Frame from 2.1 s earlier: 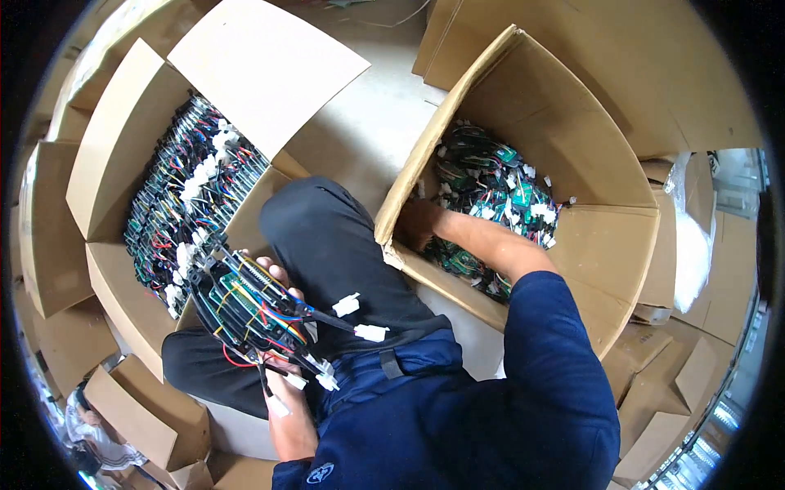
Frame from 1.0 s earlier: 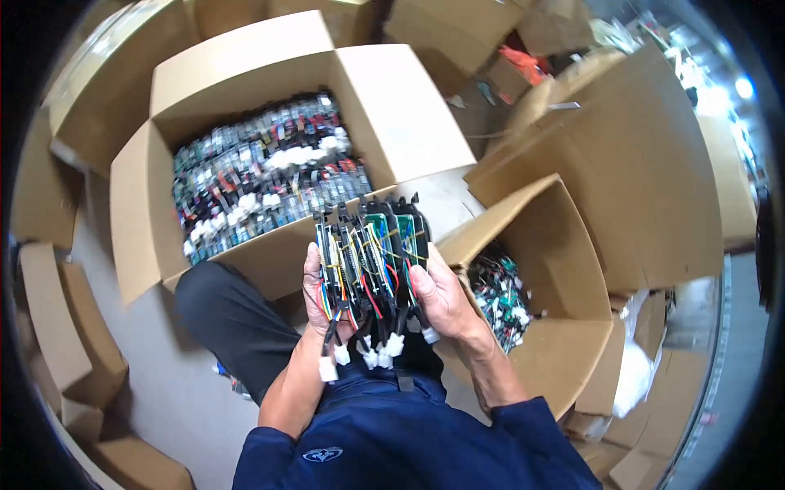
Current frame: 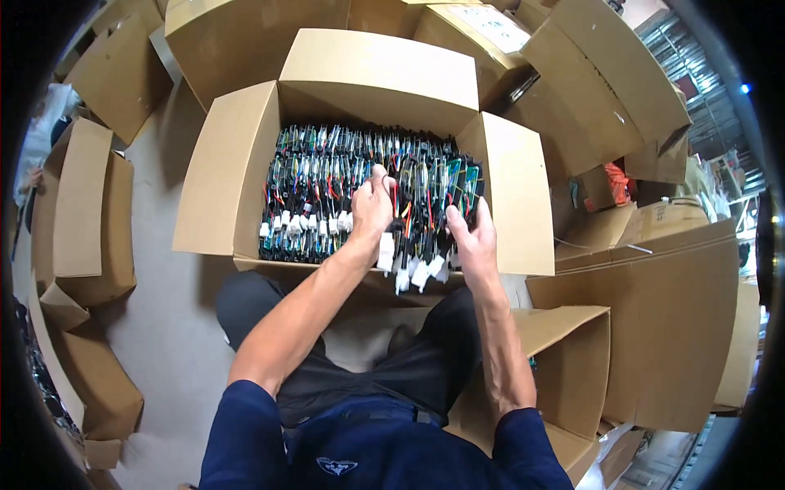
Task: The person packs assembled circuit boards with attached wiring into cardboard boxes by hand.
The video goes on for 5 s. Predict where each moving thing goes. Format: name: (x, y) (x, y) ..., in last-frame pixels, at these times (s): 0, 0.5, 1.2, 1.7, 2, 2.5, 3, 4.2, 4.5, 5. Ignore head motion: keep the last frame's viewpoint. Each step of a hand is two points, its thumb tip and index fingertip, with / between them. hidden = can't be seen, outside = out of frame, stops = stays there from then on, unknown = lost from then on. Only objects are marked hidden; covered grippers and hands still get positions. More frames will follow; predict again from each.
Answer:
bunch of wired green circuit boards: (429, 202) (389, 193) (409, 194) hidden hidden hidden hidden hidden hidden hidden
bunch of wired green circuit boards: hidden hidden hidden hidden hidden hidden hidden (495, 338) (487, 364) (461, 369)
left hand: (382, 165)/(392, 190) (375, 199)/(365, 200) (408, 191)/(416, 177) (394, 188)/(406, 166) (424, 261)/(419, 249) (424, 264)/(420, 249) (447, 277)/(442, 261) (465, 307)/(503, 326) (470, 336)/(496, 353) (453, 337)/(495, 340)
right hand: (449, 210)/(454, 197) (403, 189)/(416, 182) (395, 193)/(394, 188) (567, 303)/(550, 282) (482, 381)/(480, 385) (442, 334)/(468, 343) (450, 335)/(463, 331) (503, 430)/(505, 423) (545, 361)/(530, 352) (607, 375)/(596, 348)

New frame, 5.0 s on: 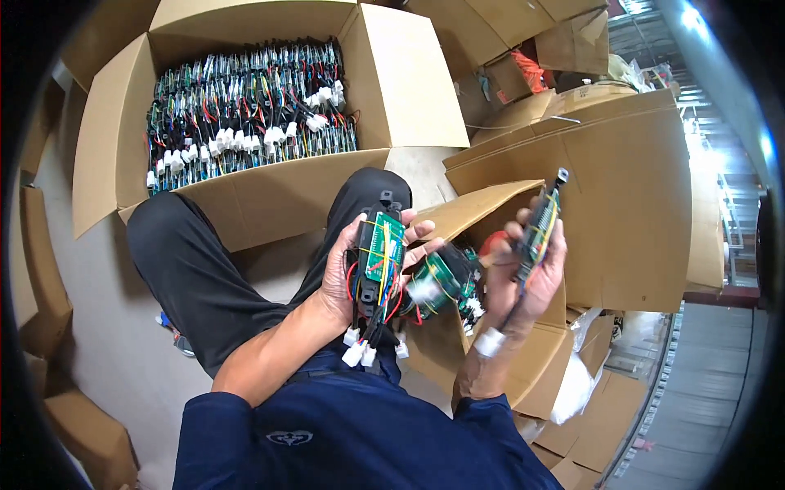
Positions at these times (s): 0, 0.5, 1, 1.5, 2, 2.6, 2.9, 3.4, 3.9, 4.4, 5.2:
bunch of wired green circuit boards: (380, 255) (351, 241) (342, 245) (376, 248) (406, 241) (370, 241) (380, 249) (341, 246) (362, 245) (320, 235) (287, 180)
left hand: (357, 212)/(414, 213) (327, 205)/(380, 207) (318, 210)/(367, 205) (367, 215)/(377, 203) (384, 262)/(388, 203) (337, 228)/(363, 197) (344, 222)/(392, 216) (335, 221)/(365, 212) (342, 210)/(373, 201) (253, 214)/(306, 201) (234, 176)/(264, 178)
right hand: (567, 231)/(543, 200) (482, 261)/(479, 251) (410, 278)/(435, 250) (365, 281)/(402, 229) (398, 291)/(444, 223) (368, 297)/(412, 239) (413, 300)/(430, 258) (438, 325)/(438, 319) (511, 294)/(512, 296) (342, 283)/(377, 235) (299, 207)/(325, 187)

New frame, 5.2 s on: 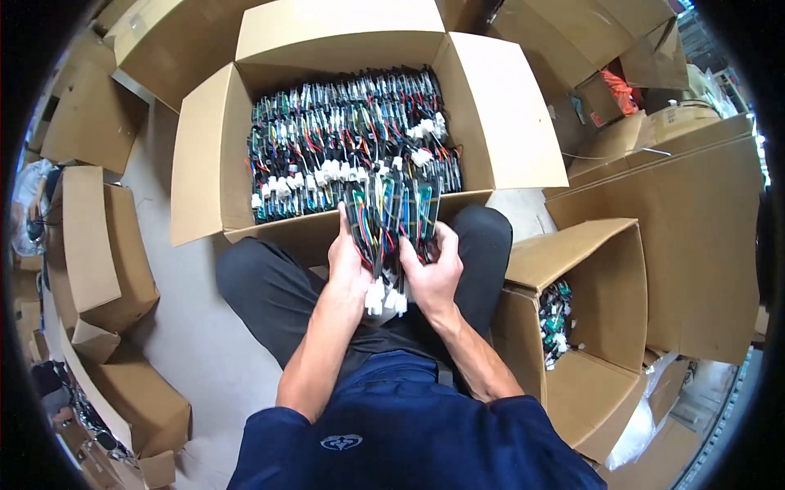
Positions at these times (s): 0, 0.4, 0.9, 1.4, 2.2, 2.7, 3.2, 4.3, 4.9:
bunch of wired green circuit boards: (391, 214) (385, 213) (382, 205) (411, 140) (432, 121) (431, 121) (424, 124) hidden hidden
left hand: (339, 206)/(368, 209) (360, 211)/(352, 217) (365, 229)/(340, 205) (391, 159)/(370, 139) (423, 121)/(414, 125) (433, 139)/(410, 125) (420, 148)/(417, 139) (421, 192)/(423, 172) (425, 193)/(427, 174)
right hand: (402, 242)/(428, 223) (401, 244)/(426, 219) (397, 240)/(421, 214) (428, 184)/(448, 168) (445, 126)/(456, 121) (450, 126)/(456, 118) (432, 139)/(437, 111) (531, 353)/(536, 363) (537, 352)/(546, 357)

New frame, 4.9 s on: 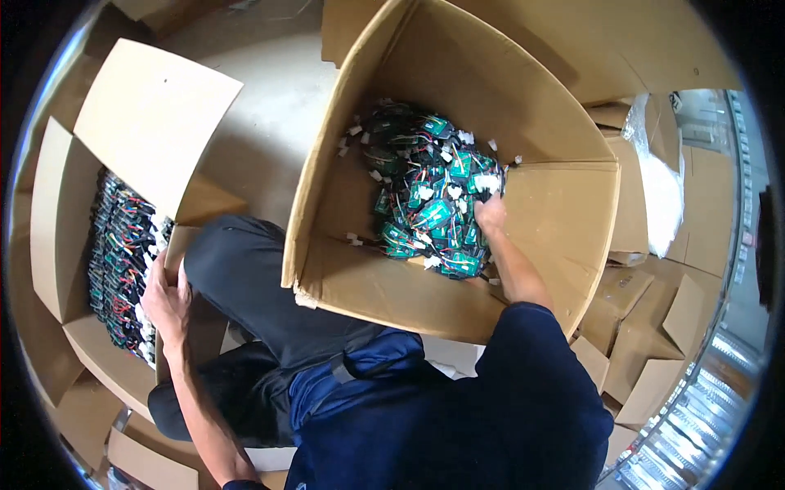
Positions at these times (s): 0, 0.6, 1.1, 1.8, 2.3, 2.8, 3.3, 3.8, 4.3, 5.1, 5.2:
bunch of wired green circuit boards: (483, 190) (528, 178) (319, 352) (327, 263) (342, 258) (258, 320) (301, 321) (342, 341) (242, 374) (191, 384) (192, 385)
left hand: (178, 264)/(164, 250) (186, 301)/(188, 284) (292, 242)/(372, 212) (348, 211)/(367, 174) (310, 215)/(360, 175) (239, 252)/(289, 209) (317, 258)/(335, 237) (300, 280)/(328, 233) (119, 272)/(110, 196) (170, 352)/(186, 311) (173, 351)/(186, 317)
right hand: (478, 203)/(493, 197) (560, 163)/(563, 162) (401, 340)/(417, 360) (487, 237)/(505, 140) (355, 234)/(365, 133) (509, 210)/(498, 134) (332, 264)/(333, 162) (399, 272)/(379, 194) (298, 309)/(270, 273) (223, 381)/(211, 296) (222, 375)/(212, 297)

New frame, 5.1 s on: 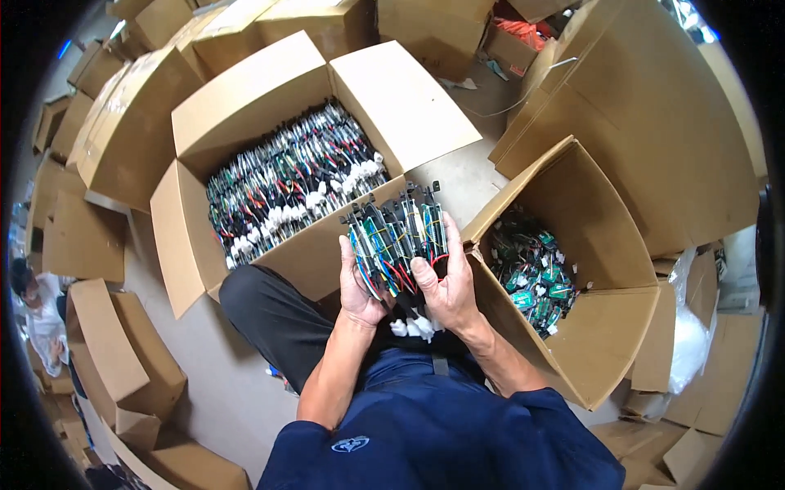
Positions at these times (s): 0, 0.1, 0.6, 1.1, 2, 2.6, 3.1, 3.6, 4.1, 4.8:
bunch of wired green circuit boards: (395, 243) (390, 247) (335, 229) (284, 212) (221, 181) stops
bunch of wired green circuit boards: hidden hidden hidden hidden hidden hidden hidden (532, 266) (549, 273) (526, 296)
left hand: (338, 237)/(386, 221) (336, 241)/(380, 225) (290, 235)/(327, 223) (252, 232)/(267, 215) (228, 192)/(220, 191) (368, 222)/(355, 221) (342, 226)/(333, 217) (342, 223)/(332, 214) (332, 225)/(321, 213) (362, 226)/(351, 216)
right hand: (414, 262)/(445, 213) (413, 260)/(438, 217) (346, 243)/(369, 202) (299, 215)/(305, 188) (236, 185)/(234, 169) (480, 133)/(472, 120) (526, 283)/(537, 282) (528, 263)/(534, 257) (543, 276)/(547, 279) (527, 312)/(531, 307)

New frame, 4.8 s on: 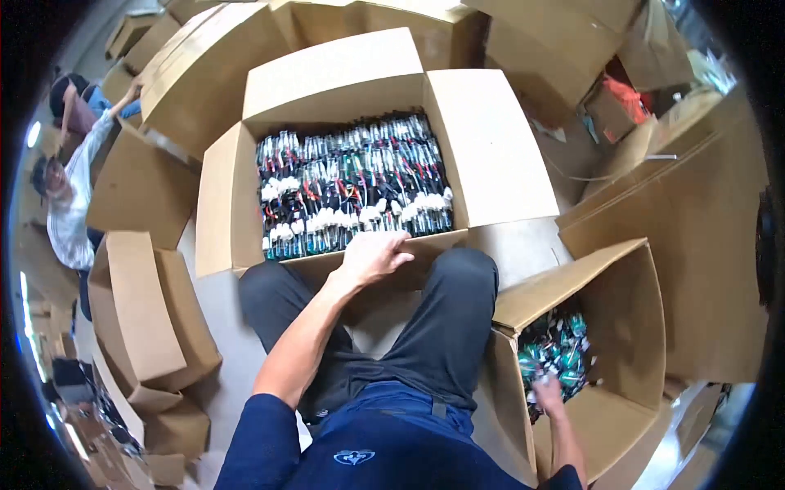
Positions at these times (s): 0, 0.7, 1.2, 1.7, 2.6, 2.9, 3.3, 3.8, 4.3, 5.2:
bunch of wired green circuit boards: (540, 367) (566, 254) (387, 223) (350, 260) (372, 298) (347, 297) (366, 300) (367, 294) (387, 325) (323, 249)
left hand: (408, 257)/(401, 243) (485, 238)/(512, 242) (391, 203)/(402, 197) (321, 239)/(373, 230) (336, 278)/(368, 271) (336, 279)/(370, 259) (340, 282)/(386, 268) (320, 276)/(382, 268) (348, 288)/(407, 282) (265, 237)/(297, 234)
right hand: (535, 383)/(541, 379) (593, 346)/(592, 305) (412, 308)/(418, 265) (429, 214)/(463, 195) (369, 315)/(410, 270) (528, 320)/(558, 277) (547, 317)/(553, 309) (582, 319)/(582, 312) (448, 329)/(445, 325) (353, 285)/(373, 239)

